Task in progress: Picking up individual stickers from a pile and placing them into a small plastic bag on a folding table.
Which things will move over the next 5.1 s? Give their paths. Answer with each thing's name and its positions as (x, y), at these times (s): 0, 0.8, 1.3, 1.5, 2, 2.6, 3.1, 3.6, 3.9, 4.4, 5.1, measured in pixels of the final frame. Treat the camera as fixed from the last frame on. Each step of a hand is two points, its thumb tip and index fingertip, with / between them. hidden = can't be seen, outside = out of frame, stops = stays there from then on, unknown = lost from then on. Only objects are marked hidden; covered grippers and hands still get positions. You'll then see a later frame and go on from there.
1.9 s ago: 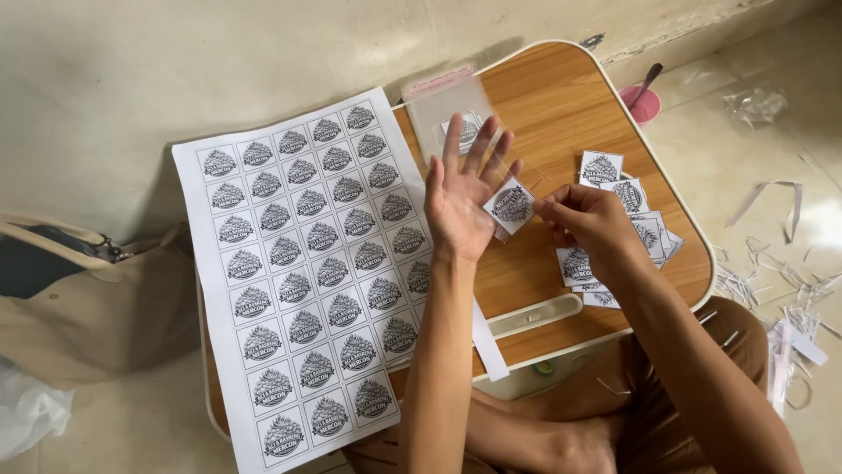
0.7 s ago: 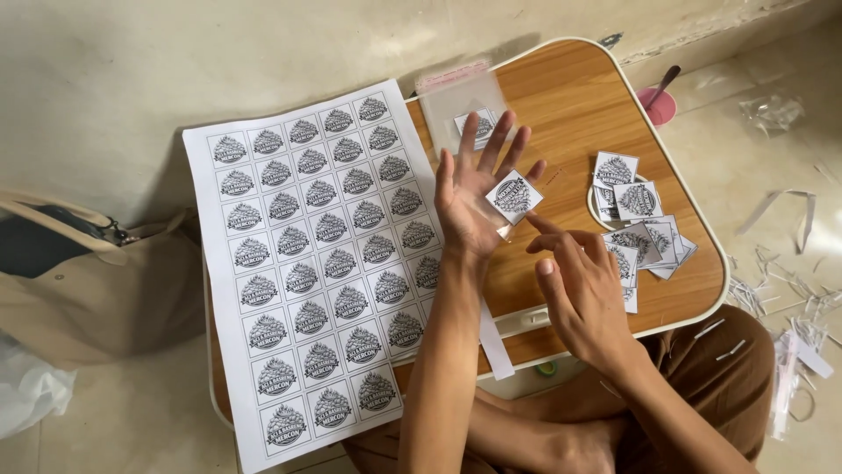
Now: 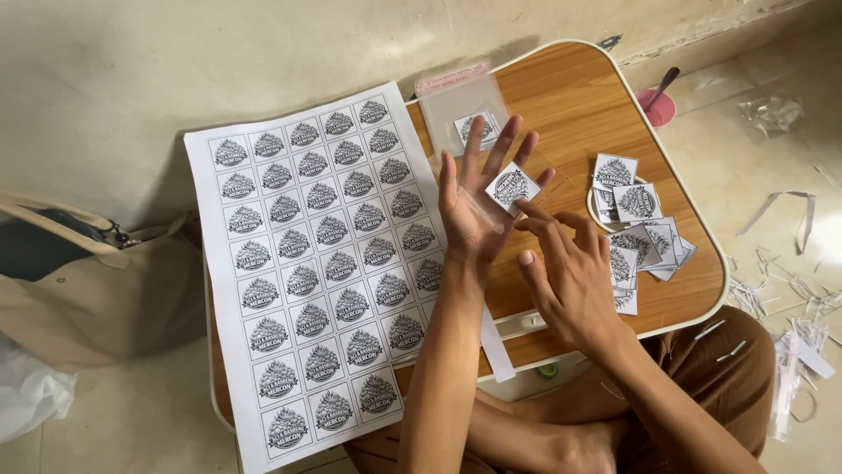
square black-and-white logo sticker: (512, 188) (503, 162) (494, 170) (494, 169) (502, 178) (506, 179) (505, 167) stops
small clear plastic bag: (499, 183) (515, 182) (514, 183) (514, 182) (510, 178) (516, 182) (521, 184) (523, 185) (525, 184) (522, 183) (516, 169)
left hand: (445, 152)/(481, 117) (459, 153)/(503, 125) (463, 153)/(508, 127) (462, 154)/(506, 127) (463, 152)/(488, 122) (486, 157)/(508, 130) (482, 154)/(509, 128) (477, 155)/(515, 130) (475, 156)/(517, 133) (480, 157)/(511, 136) (477, 158)/(510, 134)
right hand: (521, 249)/(515, 224) (504, 231)/(515, 178) (516, 225)/(507, 177) (524, 222)/(517, 169) (565, 224)/(535, 187) (601, 197)/(548, 180) (597, 198)/(539, 180) (522, 240)/(503, 188) (512, 233)/(503, 183) (513, 235)/(506, 188) (532, 227)/(525, 196)

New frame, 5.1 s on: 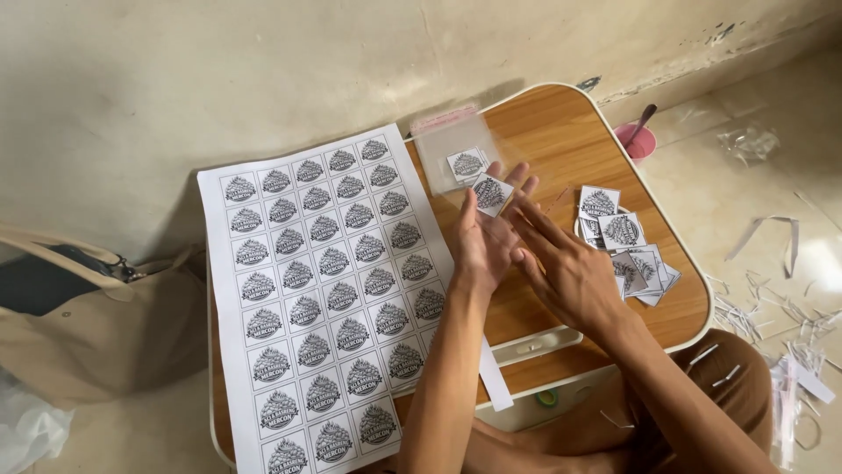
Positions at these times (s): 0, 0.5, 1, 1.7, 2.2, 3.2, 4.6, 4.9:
square black-and-white logo sticker: (491, 195) (508, 198) (490, 216) (487, 221) (493, 218) (502, 204) (507, 187) (506, 178)
small clear plastic bag: (501, 196) (504, 192) (486, 201) (492, 208) (501, 207) (498, 175) (507, 172) (509, 172)
left hand: (465, 187)/(494, 164) (481, 187)/(507, 168) (427, 191)/(444, 174) (458, 190)/(466, 167) (455, 187)/(472, 155) (491, 189)/(517, 166) (474, 182)/(483, 156) (494, 190)/(485, 160)
right hand: (518, 250)/(510, 221) (523, 247)/(530, 210) (506, 259)/(514, 222) (531, 241)/(527, 217) (530, 228)/(522, 219) (519, 217)/(517, 217) (523, 202)/(518, 209) (522, 192)/(520, 201)

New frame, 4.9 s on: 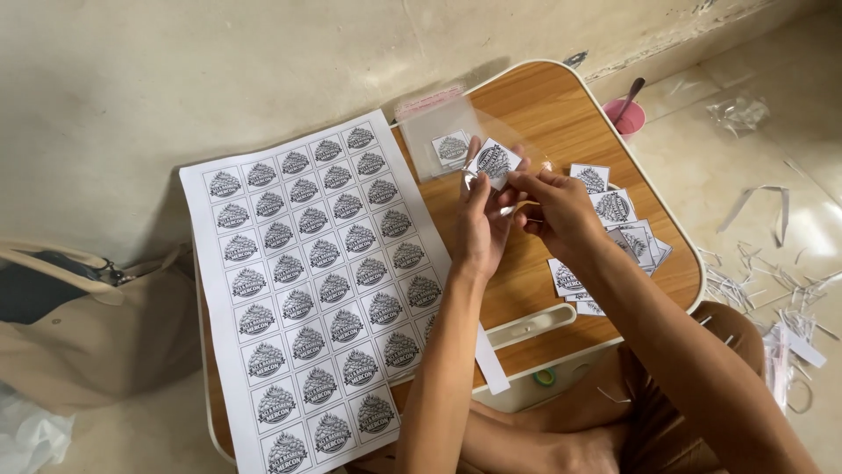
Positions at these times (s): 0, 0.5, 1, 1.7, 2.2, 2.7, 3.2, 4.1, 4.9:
square black-and-white logo sticker: (495, 163) (517, 175) (520, 180) (503, 181) (512, 171) (510, 164) (500, 164) (499, 164) (461, 176)
small clear plastic bag: (497, 157) (521, 159) (523, 169) (511, 170) (514, 158) (511, 150) (499, 144) (497, 143) (482, 153)
left hand: (483, 176)/(473, 146) (404, 174)/(442, 150) (473, 175)/(479, 151) (466, 172)/(465, 146) (457, 172)/(456, 148) (476, 177)/(461, 149) (469, 176)/(458, 150) (484, 173)/(471, 141) (473, 178)/(457, 147)
right hand: (512, 177)/(510, 186) (539, 177)/(539, 186) (549, 174)/(543, 176) (536, 182)/(533, 183) (536, 174)/(535, 175) (537, 162)/(536, 168) (521, 154)/(521, 153) (513, 160)/(515, 163) (504, 154)/(487, 168)

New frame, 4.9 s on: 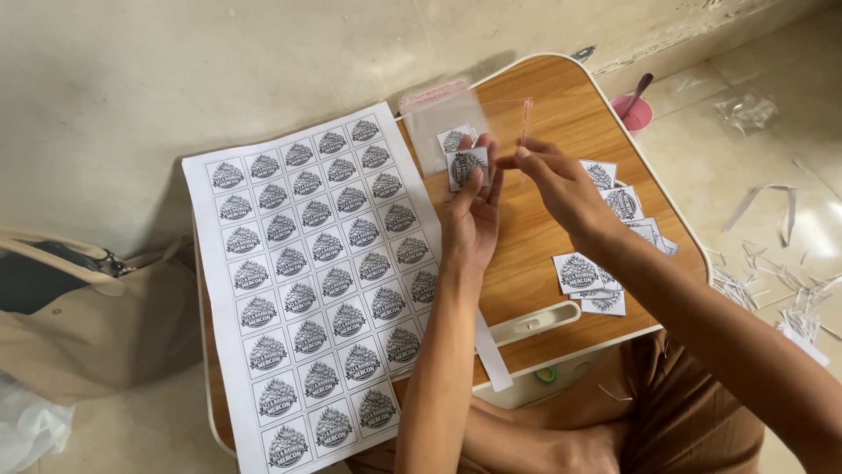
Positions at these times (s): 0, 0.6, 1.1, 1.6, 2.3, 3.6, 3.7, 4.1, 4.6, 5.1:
square black-and-white logo sticker: (467, 169) (472, 166) (474, 169) (478, 171) (506, 193) (518, 180) (519, 180) (527, 183) (515, 185) (506, 163)
small clear plastic bag: (489, 145) (496, 146) (498, 156) (500, 162) (534, 167) (544, 182) (545, 182) (548, 166) (535, 144) (533, 169)
left hand: (480, 171)/(464, 139) (478, 167)/(471, 137) (477, 167)/(481, 140) (473, 169)/(499, 150) (478, 169)/(487, 153) (522, 189)/(520, 165) (528, 194)/(528, 173) (487, 177)/(501, 149) (494, 180)/(501, 145) (459, 167)/(492, 149)
right hand: (513, 146)/(495, 161) (540, 160)/(519, 149) (518, 204)/(508, 178) (520, 197)/(512, 186) (568, 153)/(551, 157) (580, 135)/(545, 160) (577, 131)/(542, 160) (581, 127)/(548, 157) (547, 149)/(541, 150) (592, 178)/(570, 189)

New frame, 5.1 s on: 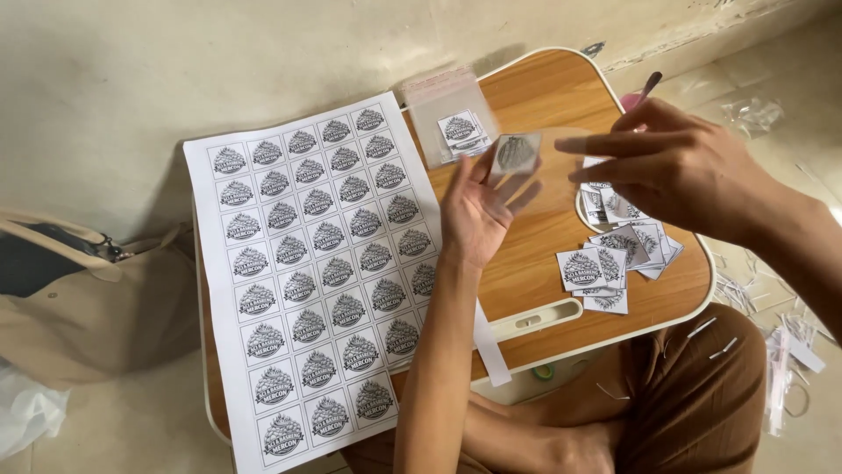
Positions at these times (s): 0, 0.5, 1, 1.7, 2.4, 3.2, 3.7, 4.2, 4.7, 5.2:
square black-and-white logo sticker: (516, 154) (508, 167) (485, 160) (548, 187) (536, 150) (515, 151) (501, 174) stops
small clear plastic bag: (543, 161) (557, 167) (513, 132) (547, 140) (552, 107) (547, 110) (537, 172) (531, 180) (540, 171) (544, 176)
left hand: (468, 157)/(502, 139) (499, 169)/(504, 157) (480, 159)/(476, 155) (524, 170)/(523, 160) (518, 164)/(519, 162) (502, 158)/(500, 154) (476, 164)/(490, 151) (481, 162)/(484, 147) stops
right hand: (604, 172)/(581, 183) (656, 152)/(614, 176) (548, 191)/(559, 162) (583, 143)/(597, 134) (580, 148)/(578, 144) (555, 171)/(559, 156) (591, 161)/(584, 158) (556, 178)/(563, 175) (596, 152)/(569, 162) (603, 144)/(559, 154)

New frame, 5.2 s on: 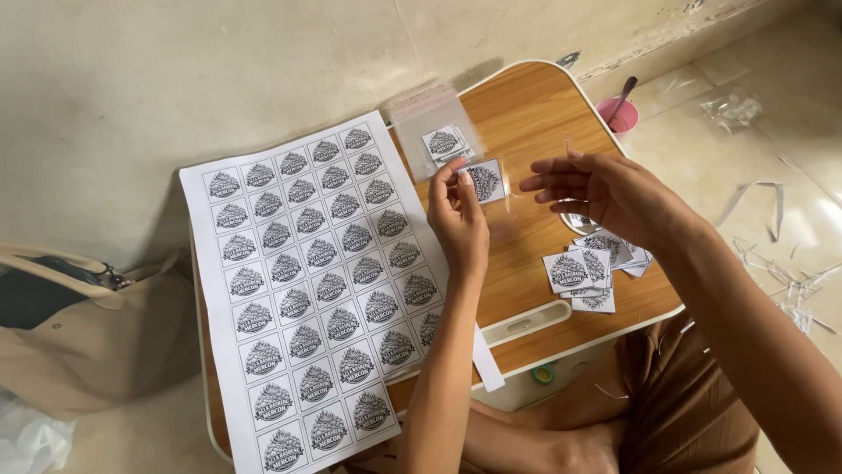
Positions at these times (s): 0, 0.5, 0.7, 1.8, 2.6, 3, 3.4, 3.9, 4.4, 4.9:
square black-and-white logo sticker: (483, 182) (484, 184) (489, 186) (493, 183) (493, 197) (493, 195) (506, 180) (495, 192) (491, 193) (501, 193)
small clear plastic bag: (522, 187) (520, 189) (521, 190) (527, 187) (525, 184) (525, 180) (523, 170) (520, 183) stops
left hand: (464, 176)/(464, 161) (462, 174)/(466, 161) (469, 174)/(471, 161) (473, 167)/(484, 167) (459, 173)/(480, 160) (458, 173)/(477, 157) (451, 171)/(471, 157) (458, 170)/(478, 154) (455, 172)/(474, 155) (448, 172)/(467, 153)
right hand: (575, 154)/(536, 166) (580, 141)/(529, 177) (569, 143)/(523, 182) (553, 146)/(519, 178) (539, 143)/(515, 182) (531, 146)/(513, 182) (546, 144)/(533, 168) (525, 149)/(516, 177) (522, 152)/(515, 178) (526, 154)/(522, 169)

